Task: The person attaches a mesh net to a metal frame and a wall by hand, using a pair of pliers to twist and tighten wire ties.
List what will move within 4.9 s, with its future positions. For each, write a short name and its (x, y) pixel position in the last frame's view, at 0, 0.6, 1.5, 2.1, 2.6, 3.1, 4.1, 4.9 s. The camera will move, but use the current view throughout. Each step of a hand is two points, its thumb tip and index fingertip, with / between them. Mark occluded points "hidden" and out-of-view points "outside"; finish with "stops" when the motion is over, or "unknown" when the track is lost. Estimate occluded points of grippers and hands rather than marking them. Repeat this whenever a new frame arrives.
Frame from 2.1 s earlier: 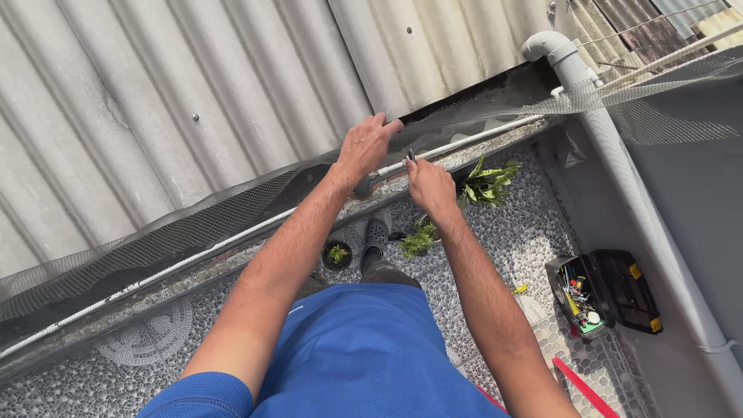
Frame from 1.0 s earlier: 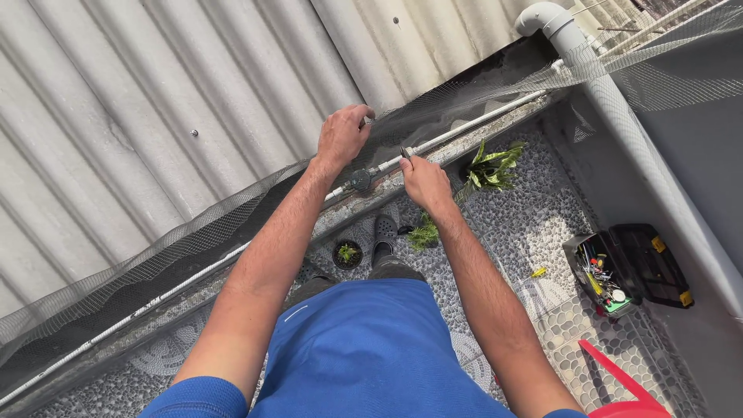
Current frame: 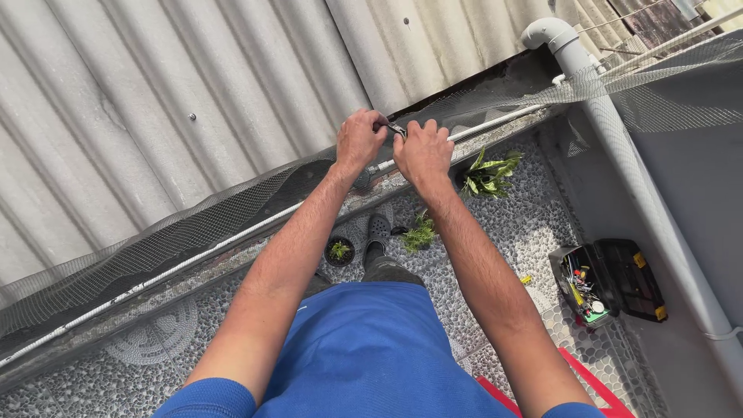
small metal pliers: (396, 130) (394, 128) (395, 133) (323, 172) (230, 269) (121, 388) outside outside
long gray mesh net: (232, 209) (229, 210) (229, 209) (218, 202) stops
left hand: (384, 128)/(387, 125) (384, 131)/(385, 129) (382, 127)/(382, 118) (282, 200)/(282, 194) (168, 353)/(170, 347) outside outside outside
right hand: (396, 137)/(413, 136) (395, 137)/(412, 138) (392, 137)/(394, 153) (322, 170)/(322, 183) (227, 272)/(238, 276) (112, 398)/(133, 387) outside outside

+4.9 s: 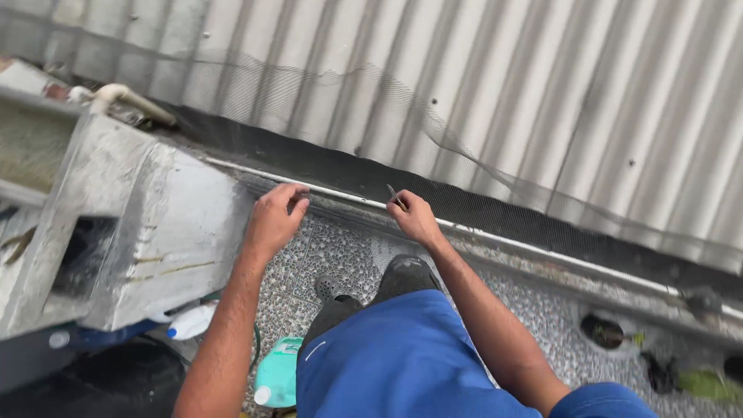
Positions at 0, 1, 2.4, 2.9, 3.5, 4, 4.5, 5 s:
small metal pliers: (397, 199) (561, 229) (593, 230) (578, 217) (533, 214) (519, 215) (528, 226) (563, 305)
long gray mesh net: (488, 192) (498, 205) (494, 232) (518, 215) (491, 210) (494, 202) (483, 203) (545, 228)
left hand: (306, 201)/(309, 191) (488, 181)/(482, 180) (495, 208)/(486, 214) (502, 194)/(492, 194) (501, 201)/(490, 197) (442, 181)/(440, 178) (461, 177)/(450, 169) (600, 268)/(601, 236)
right hand: (388, 205)/(390, 203) (554, 233)/(574, 215) (588, 243)/(591, 238) (568, 222)/(574, 214) (526, 221)/(532, 214) (514, 217)/(518, 214) (520, 227)/(525, 220) (569, 300)/(572, 296)

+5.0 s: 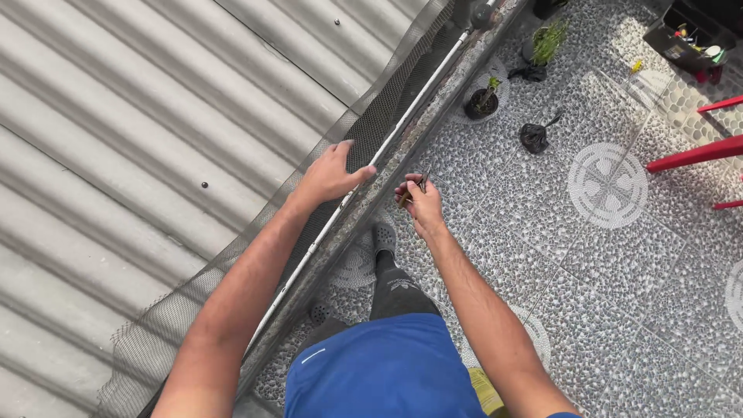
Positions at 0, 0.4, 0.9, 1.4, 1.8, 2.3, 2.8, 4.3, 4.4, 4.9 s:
small metal pliers: (413, 188) (386, 137) (386, 123) (388, 120) (391, 121) (402, 134) (404, 75) (419, 43) (415, 47) (419, 39)
long gray mesh net: (354, 145) (374, 108) (372, 112) (375, 108) (371, 104) (367, 102) (376, 93) (417, 61) stops
left hand: (375, 169)/(353, 143) (363, 122)/(356, 127) (369, 120)/(366, 134) (384, 135)/(388, 142) (362, 120)/(362, 135) (352, 140)/(354, 123) (348, 133)/(355, 120) (395, 52)/(390, 87) stops
right hand: (410, 182)/(408, 177) (379, 133)/(381, 127) (379, 120)/(379, 113) (359, 117)/(385, 114) (375, 118)/(387, 107) (404, 121)/(392, 123) (403, 81)/(398, 69) (432, 52)/(431, 42) (427, 55)/(426, 49) (433, 52)/(434, 54)

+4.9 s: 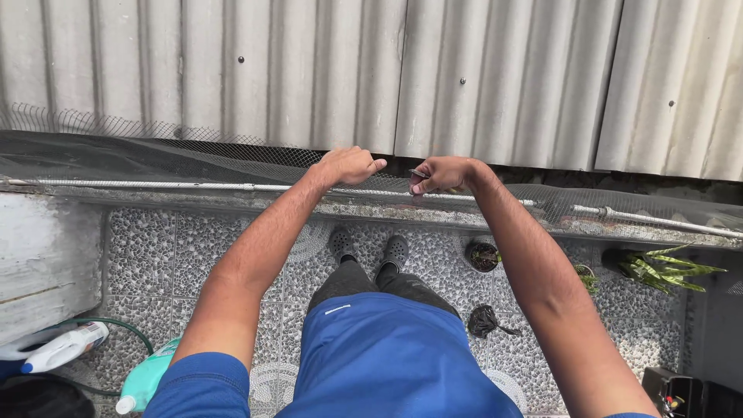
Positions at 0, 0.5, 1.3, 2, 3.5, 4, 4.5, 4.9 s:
small metal pliers: (418, 174) (411, 158) (468, 170) (472, 171) (518, 177) (525, 161) (520, 162) (542, 171)
long gray mesh net: (392, 183) (398, 168) (397, 170) (398, 169) (434, 170) (431, 166) (444, 166) (456, 170)
left hand: (387, 161)/(361, 179) (402, 169)/(388, 165) (460, 172)/(439, 171) (467, 167)/(434, 184) (501, 154)/(468, 171) (497, 164)/(486, 166) (508, 165)/(501, 163) (514, 176)/(511, 170)
right hand: (413, 194)/(415, 197) (408, 174)/(412, 168) (468, 180)/(477, 177) (464, 194)/(472, 182) (518, 190)/(523, 183) (528, 172)/(533, 170) (526, 175)/(530, 172) (545, 182)/(549, 176)

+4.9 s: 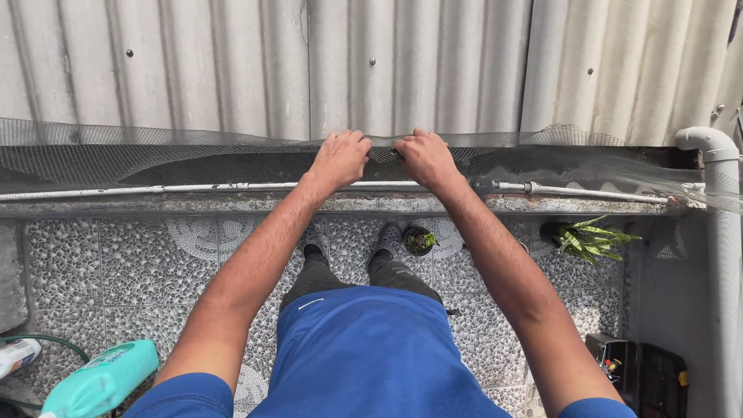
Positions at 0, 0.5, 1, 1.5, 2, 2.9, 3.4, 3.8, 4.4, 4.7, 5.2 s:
small metal pliers: (398, 152) (402, 152) (405, 152) (450, 153) (448, 159) (499, 156) (497, 151) (486, 160) (500, 154) (494, 159) (577, 162)
long gray mesh net: (304, 157) (313, 166) (308, 169) (336, 160) (330, 163) (345, 157) (360, 176) (364, 182) (363, 181) (371, 183) (388, 176)
left hand: (368, 159)/(365, 152) (383, 161)/(375, 164) (384, 165)/(379, 169) (412, 169)/(403, 151) (431, 162)/(421, 166) (446, 165)/(451, 160) (470, 163)/(465, 167) (470, 172)/(462, 180) (496, 156)/(462, 169) (490, 155)/(459, 175) (499, 148)/(464, 163)
right hand: (403, 163)/(405, 156) (402, 168)/(407, 164) (403, 171)/(401, 165) (454, 162)/(457, 160) (448, 164)/(454, 165) (501, 160)/(501, 158) (496, 162)/(496, 160) (487, 173)/(485, 170) (497, 169)/(496, 168) (489, 173)/(490, 172) (576, 184)/(577, 165)

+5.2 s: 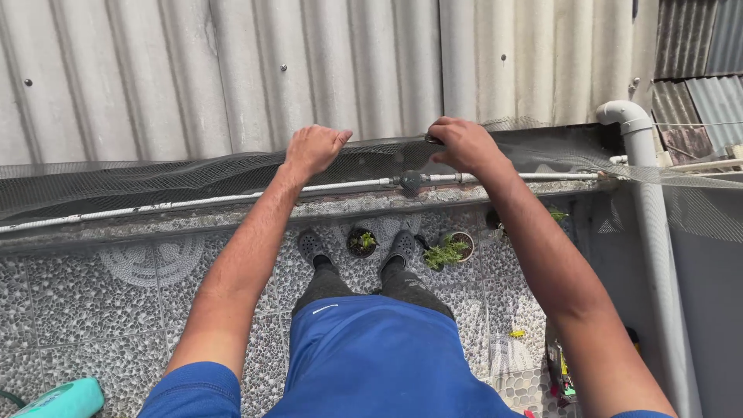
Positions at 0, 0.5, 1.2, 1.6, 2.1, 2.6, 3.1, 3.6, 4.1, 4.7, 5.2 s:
small metal pliers: (432, 138) (427, 134) (431, 145) (487, 124) (494, 129) (487, 138) (589, 202) (619, 274) (621, 252) (532, 145) (531, 144)
long gray mesh net: (232, 172) (251, 174) (257, 173) (272, 165) (296, 161) (293, 164) (324, 158) (393, 163) (384, 177) (348, 160) (337, 173)
left hand: (350, 132)/(327, 152) (395, 160)/(387, 154) (390, 156)/(390, 163) (390, 136)/(389, 138) (451, 137)/(445, 135) (447, 144)/(444, 148) (456, 132)/(454, 119) (489, 139)/(487, 121) (506, 160)/(497, 153) (512, 160)/(510, 149) (504, 150)/(504, 153)
right hand: (434, 161)/(433, 141) (429, 142)/(434, 137) (427, 162)/(427, 161) (491, 142)/(492, 129) (491, 136)/(497, 135) (478, 152)/(480, 150) (584, 194)/(575, 202) (615, 270)/(600, 274) (608, 250)/(603, 246) (535, 152)/(538, 145) (527, 156)/(524, 157)

